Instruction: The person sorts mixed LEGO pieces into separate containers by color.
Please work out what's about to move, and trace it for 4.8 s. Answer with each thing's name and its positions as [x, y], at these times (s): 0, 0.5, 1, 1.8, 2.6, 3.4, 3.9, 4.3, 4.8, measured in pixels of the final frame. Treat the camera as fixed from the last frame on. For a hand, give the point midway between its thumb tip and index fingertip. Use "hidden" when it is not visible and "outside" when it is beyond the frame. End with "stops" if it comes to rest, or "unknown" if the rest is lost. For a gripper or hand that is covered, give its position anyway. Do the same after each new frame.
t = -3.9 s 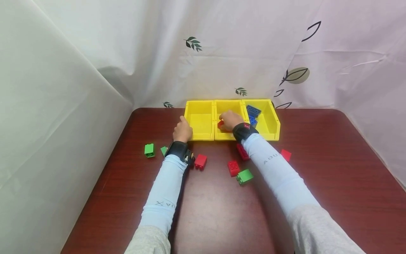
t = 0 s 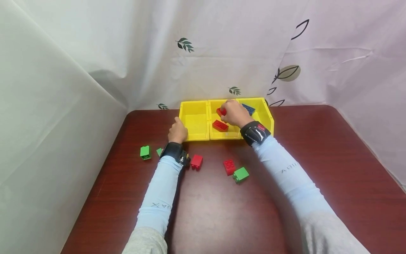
long red LEGO brick: [221, 111] [218, 112] [216, 117] [216, 119] [219, 121] stops
right hand: [222, 116] [219, 116] [218, 120] [219, 122] [218, 125] [238, 168] [240, 179] stops

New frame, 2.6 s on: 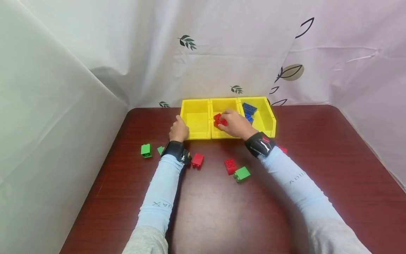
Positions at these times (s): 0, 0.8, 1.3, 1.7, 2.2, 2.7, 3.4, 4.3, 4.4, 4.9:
green LEGO brick: [242, 174] [242, 174] [242, 175] [242, 174] [242, 175] [239, 155] [198, 119] [191, 128] stops
right hand: [220, 124] [240, 168] [242, 179] [242, 179] [242, 180] [240, 159] [196, 121] [194, 128] stops

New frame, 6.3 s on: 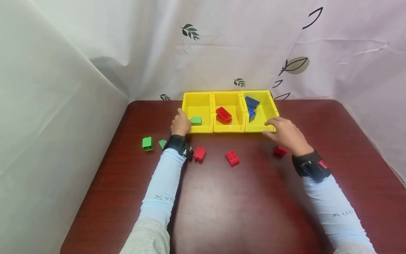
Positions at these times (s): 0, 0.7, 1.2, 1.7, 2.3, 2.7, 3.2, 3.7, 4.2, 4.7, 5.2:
square red LEGO brick: [280, 151] [282, 148] [283, 148] [281, 148] [252, 116] [235, 106] [224, 105] stops
right hand: [267, 130] [280, 149] [281, 149] [279, 146] [250, 116] [233, 107] [222, 106] [222, 108] [222, 108] [222, 106] [232, 126]

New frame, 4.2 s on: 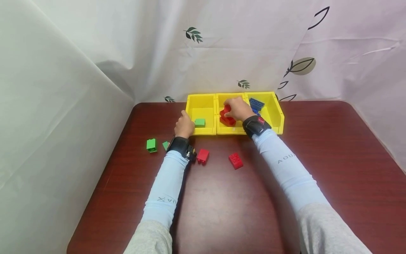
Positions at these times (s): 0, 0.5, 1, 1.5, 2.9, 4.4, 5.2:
studded red LEGO brick: [236, 161] [236, 161] [236, 161] [236, 159] [235, 146] [227, 112] [228, 113]
right hand: [226, 109] [226, 107] [235, 128] [235, 160] [234, 147] [228, 113] [229, 112]

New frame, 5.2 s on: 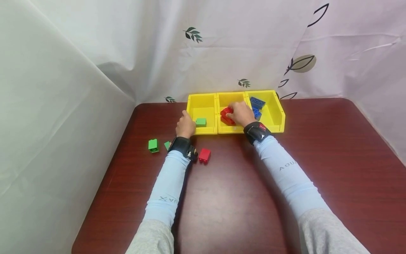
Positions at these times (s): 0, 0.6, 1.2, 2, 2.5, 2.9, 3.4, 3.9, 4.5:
square red LEGO brick: [204, 155] [204, 155] [204, 155] [204, 156] [204, 156] [209, 153] [227, 124] [230, 105] [230, 104]
right hand: [229, 111] [219, 113] [202, 156] [204, 160] [204, 160] [208, 157] [227, 126] [231, 114] [231, 112]

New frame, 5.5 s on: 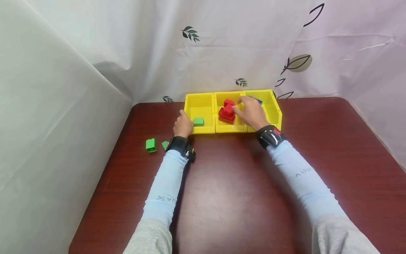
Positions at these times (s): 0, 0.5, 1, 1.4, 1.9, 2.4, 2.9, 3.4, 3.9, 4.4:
green LEGO brick: hidden hidden hidden hidden [182, 153] [182, 153] [183, 154] [183, 154] [185, 149] [197, 123]
left hand: [188, 117] [188, 117] [188, 117] [188, 117] [184, 121] [184, 149] [179, 155] [179, 155] [182, 149] [196, 122]
right hand: [237, 104] [274, 105] [279, 112] stops

